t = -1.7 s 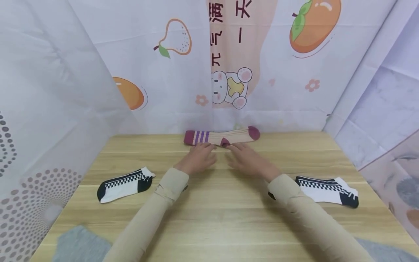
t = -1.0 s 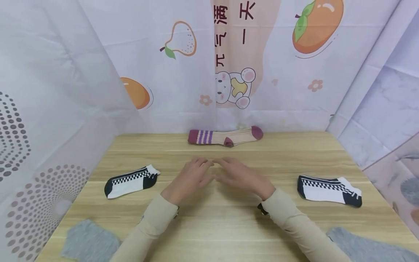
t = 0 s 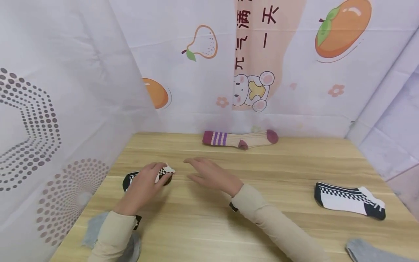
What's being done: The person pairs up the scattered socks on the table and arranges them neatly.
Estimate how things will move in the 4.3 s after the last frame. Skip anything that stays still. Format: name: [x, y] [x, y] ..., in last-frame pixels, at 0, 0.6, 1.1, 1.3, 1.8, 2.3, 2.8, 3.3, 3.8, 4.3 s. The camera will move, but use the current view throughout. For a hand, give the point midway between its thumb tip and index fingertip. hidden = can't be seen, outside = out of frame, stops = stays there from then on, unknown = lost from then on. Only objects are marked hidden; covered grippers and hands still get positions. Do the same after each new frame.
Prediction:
black and white checkered ankle sock: [149, 177] [149, 177] [149, 177] [145, 179] [146, 184] [149, 182] [159, 178] [175, 176] [188, 174] [205, 172]
left hand: [165, 171] [128, 172] [125, 182] [124, 185] [121, 191] [124, 190] [132, 185] [147, 184] [159, 180] [175, 176]
right hand: [183, 169] [164, 161] [161, 164] [165, 168] [166, 174] [169, 170] [180, 168] [197, 166] [209, 164] [226, 165]

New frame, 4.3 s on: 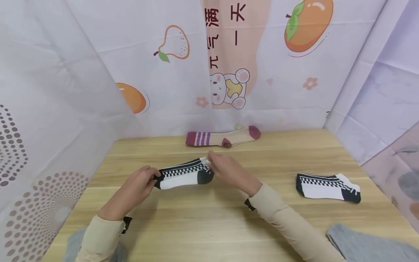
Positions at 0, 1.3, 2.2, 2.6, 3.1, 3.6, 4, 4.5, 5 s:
black and white checkered ankle sock: [183, 175] [233, 180] [244, 190] [244, 190] [266, 189] stops
left hand: [154, 181] [200, 182] [215, 187] [213, 187] [228, 186] [247, 183] [264, 184] [277, 177] [298, 178]
right hand: [206, 165] [253, 176] [257, 184] [260, 181] [269, 176] [292, 174] [313, 163] [331, 164] [350, 168]

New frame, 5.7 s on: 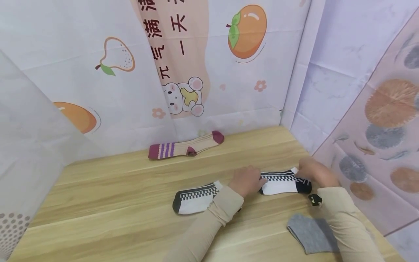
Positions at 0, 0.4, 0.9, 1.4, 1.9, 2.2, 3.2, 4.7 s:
black and white checkered ankle sock: [283, 183] [282, 183] [281, 174] [276, 171] [260, 172] [251, 174] [214, 188] [177, 204]
left hand: [261, 182] [257, 183] [255, 178] [248, 174] [235, 177] [229, 180] [200, 191] [166, 205]
right hand: [301, 176] [300, 174] [301, 166] [297, 162] [285, 161] [279, 162] [253, 175] [217, 188]

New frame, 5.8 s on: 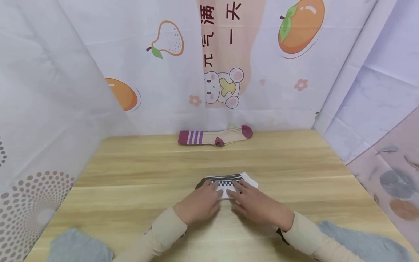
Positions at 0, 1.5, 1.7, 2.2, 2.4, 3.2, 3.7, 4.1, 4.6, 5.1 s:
black and white checkered ankle sock: [227, 186] [223, 159] [223, 156] stops
left hand: [220, 201] [216, 174] [215, 170] [217, 163] [217, 162] [179, 185] [140, 199] [104, 209] [76, 223] [70, 231]
right hand: [229, 202] [224, 168] [224, 164] [224, 161] [220, 164] [196, 192] [170, 209] [148, 225] [118, 245] outside

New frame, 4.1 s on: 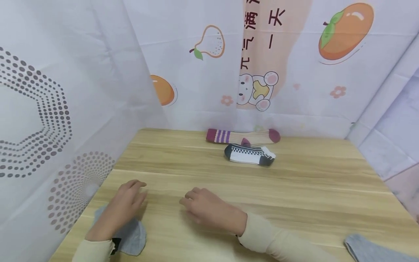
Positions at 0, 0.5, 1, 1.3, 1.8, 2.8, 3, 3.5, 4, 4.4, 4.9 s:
gray ankle sock: [130, 236] [130, 236] [130, 236] [126, 230] [136, 229] [156, 216] [165, 209] [186, 205] [206, 203] [222, 206] [246, 207]
left hand: [143, 191] [118, 200] [113, 206] [109, 211] [117, 215] [129, 215] [137, 211] [156, 206] [173, 202] [188, 204] [210, 204]
right hand: [181, 210] [155, 224] [148, 241] [151, 240] [161, 232] [189, 208] [197, 201] [216, 197] [234, 198] [253, 200] [279, 202]

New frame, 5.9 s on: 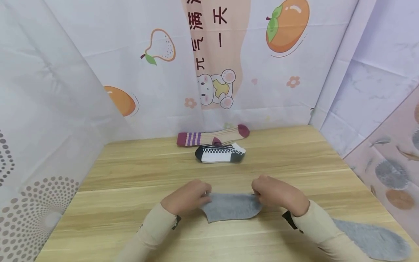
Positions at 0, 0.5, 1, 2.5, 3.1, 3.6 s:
gray ankle sock: [230, 207] [224, 205] [218, 210] [223, 208] stops
left hand: [207, 202] [206, 198] [203, 197] [276, 211] [312, 224] [316, 229]
right hand: [261, 197] [256, 199] [257, 200] [334, 214] [377, 225] unknown

